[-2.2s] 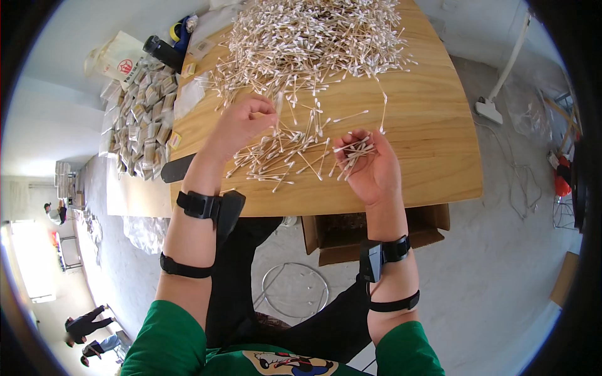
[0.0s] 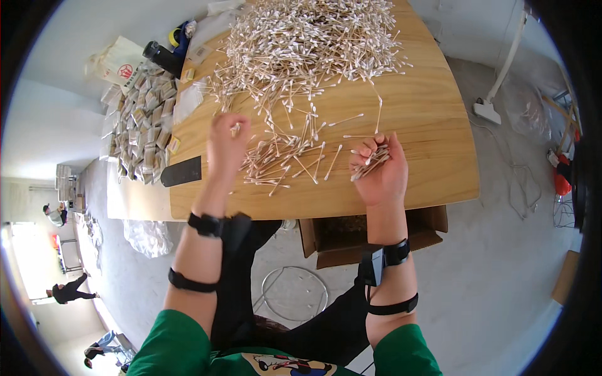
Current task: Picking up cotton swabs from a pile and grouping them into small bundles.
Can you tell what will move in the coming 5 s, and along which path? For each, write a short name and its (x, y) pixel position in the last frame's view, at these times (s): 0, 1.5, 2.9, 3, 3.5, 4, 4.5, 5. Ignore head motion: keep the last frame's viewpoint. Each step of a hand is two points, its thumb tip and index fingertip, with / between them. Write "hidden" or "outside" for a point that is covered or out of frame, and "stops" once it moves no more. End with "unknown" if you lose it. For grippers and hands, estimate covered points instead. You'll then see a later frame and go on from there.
bundle of cotton swabs: (371, 161) (348, 162) (338, 163) (338, 163) (333, 168) (341, 163) stops
left hand: (248, 124)/(242, 119) (219, 123)/(218, 118) (232, 108)/(225, 111) (232, 111)/(226, 114) (272, 130)/(268, 125) (245, 104)/(245, 100) (231, 122)/(226, 120) (241, 129)/(235, 127)
right hand: (391, 135)/(382, 140) (369, 136)/(351, 139) unknown

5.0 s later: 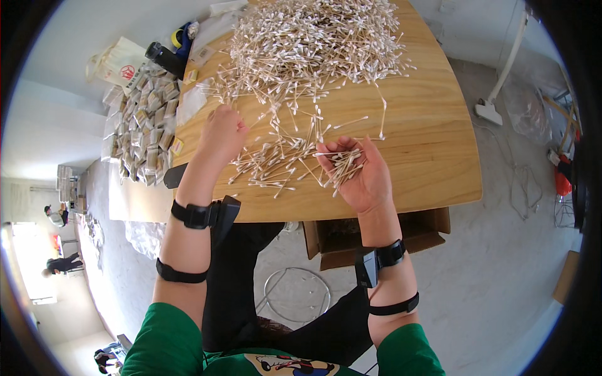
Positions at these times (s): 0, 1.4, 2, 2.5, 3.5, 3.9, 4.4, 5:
left hand: (244, 130)/(237, 128) (265, 134)/(256, 132) (289, 146)/(283, 141) (266, 121)/(259, 121) (260, 109)/(252, 105) (293, 119)/(288, 117) (273, 108)/(266, 108) (272, 107)/(266, 108)

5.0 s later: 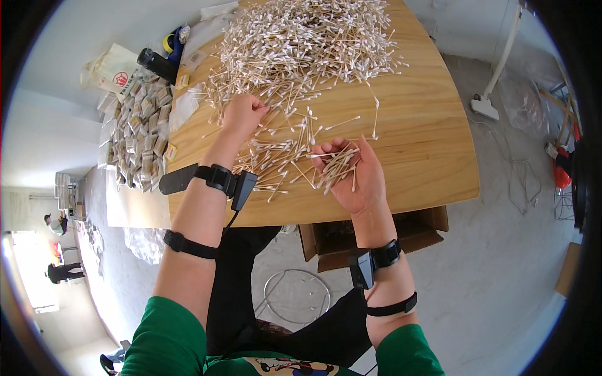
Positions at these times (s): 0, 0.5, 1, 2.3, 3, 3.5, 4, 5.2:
left hand: (267, 110)/(261, 111) (260, 132)/(255, 127) (278, 136)/(273, 132) (228, 190)/(223, 189) (222, 160)/(218, 159) (235, 128)/(231, 128) (238, 127)/(231, 127) (238, 138)/(236, 134)
right hand: (363, 137)/(341, 143) (366, 138)/(343, 143) (360, 141)/(338, 148) (338, 227)/(339, 213) (293, 250)/(286, 247) (330, 166)/(309, 179) (340, 159)/(319, 174) (334, 159)/(309, 167)

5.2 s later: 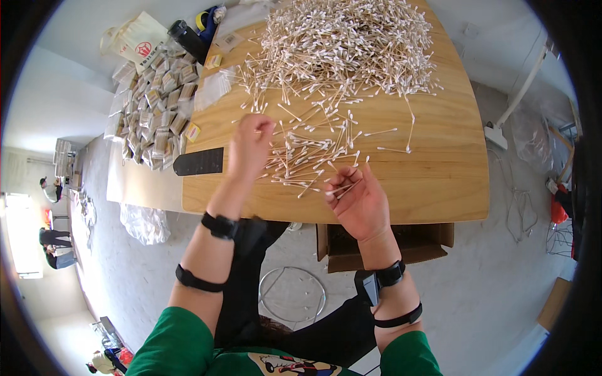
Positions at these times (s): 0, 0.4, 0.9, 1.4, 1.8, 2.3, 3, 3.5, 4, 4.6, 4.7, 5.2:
thin bundle of cotton swabs: (344, 189) (352, 192) (349, 196) (356, 191) (360, 189) (359, 189) (342, 188) (368, 184) (361, 186) (359, 186) (368, 185) (370, 185)
left hand: (271, 128)/(269, 125) (249, 133)/(248, 129) (251, 139)/(250, 130) (248, 124)/(244, 117) (266, 145)/(263, 141) (268, 152)/(264, 150) (306, 179)/(303, 174) (290, 154)/(288, 150) (283, 140)/(277, 136) (326, 150)/(321, 147) (320, 148)/(315, 144) (314, 140)/(310, 138)
right hand: (366, 164)/(342, 169) (371, 162)/(353, 173) (363, 165)/(347, 172) (376, 163)/(352, 173) (383, 162)/(360, 173) (380, 162)/(358, 174) (369, 163)/(340, 170) (392, 161)/(371, 172) (386, 163)/(362, 169) (386, 163)/(360, 165) (394, 163)/(370, 166) (395, 162)/(373, 166)

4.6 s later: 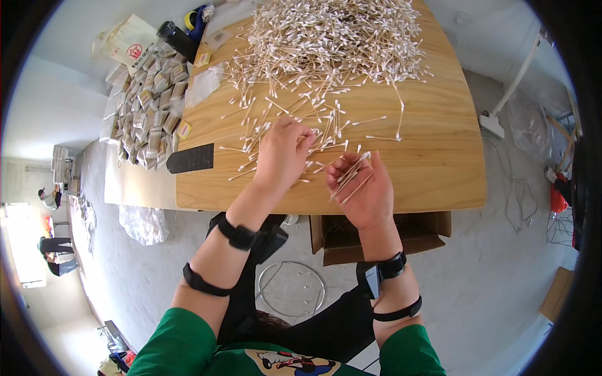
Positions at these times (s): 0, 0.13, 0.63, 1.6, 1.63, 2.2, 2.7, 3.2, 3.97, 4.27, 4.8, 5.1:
thin bundle of cotton swabs: (350, 176) (359, 174) (362, 174) (356, 175) (356, 175) (375, 173) (390, 175) (379, 170) (397, 174) (398, 174) (395, 171) (394, 169)
left hand: (316, 140)/(311, 138) (311, 139)/(306, 136) (304, 131)/(300, 130) (329, 151)/(324, 147) (331, 154)/(327, 150) (315, 154)/(310, 149) (360, 135)/(353, 133) (371, 152)/(367, 148) (322, 166)/(321, 160) (268, 154)/(264, 150) (249, 146)/(245, 143) (334, 139)/(328, 135)
right hand: (377, 152)/(350, 155) (385, 151)/(361, 155) (387, 150)/(364, 155) (384, 152)/(354, 149) (382, 152)/(352, 149) (398, 152)/(376, 153) (412, 152)/(401, 163) (401, 152)/(382, 147) (404, 155)/(400, 147) (404, 155)/(401, 149) (404, 154)/(400, 147) (402, 153)/(397, 148)

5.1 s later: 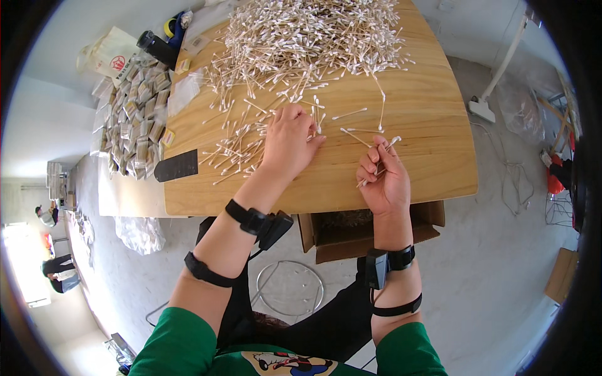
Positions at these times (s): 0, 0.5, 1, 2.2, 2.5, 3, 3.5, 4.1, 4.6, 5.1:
thin bundle of cotton swabs: (378, 162) (378, 161) (376, 162) (383, 159) (389, 160) (392, 162) (391, 160) (348, 188) hidden hidden
left hand: (315, 135)/(308, 132) (271, 135)/(266, 133) (311, 130)/(306, 127) (352, 130)/(346, 127) (373, 116)/(365, 114) (341, 114)/(330, 111) (345, 133)/(342, 123) (230, 145)/(225, 142) (264, 174)/(264, 155) (335, 149)/(324, 113)
right hand: (385, 144)/(379, 139) (383, 144)/(377, 139) (381, 145)/(375, 140) (410, 144)/(389, 141) (412, 146)/(394, 145) (417, 146)/(401, 146) (414, 145)/(398, 146) (360, 177)/(351, 202) (329, 224)/(336, 219) (338, 221)/(327, 215)

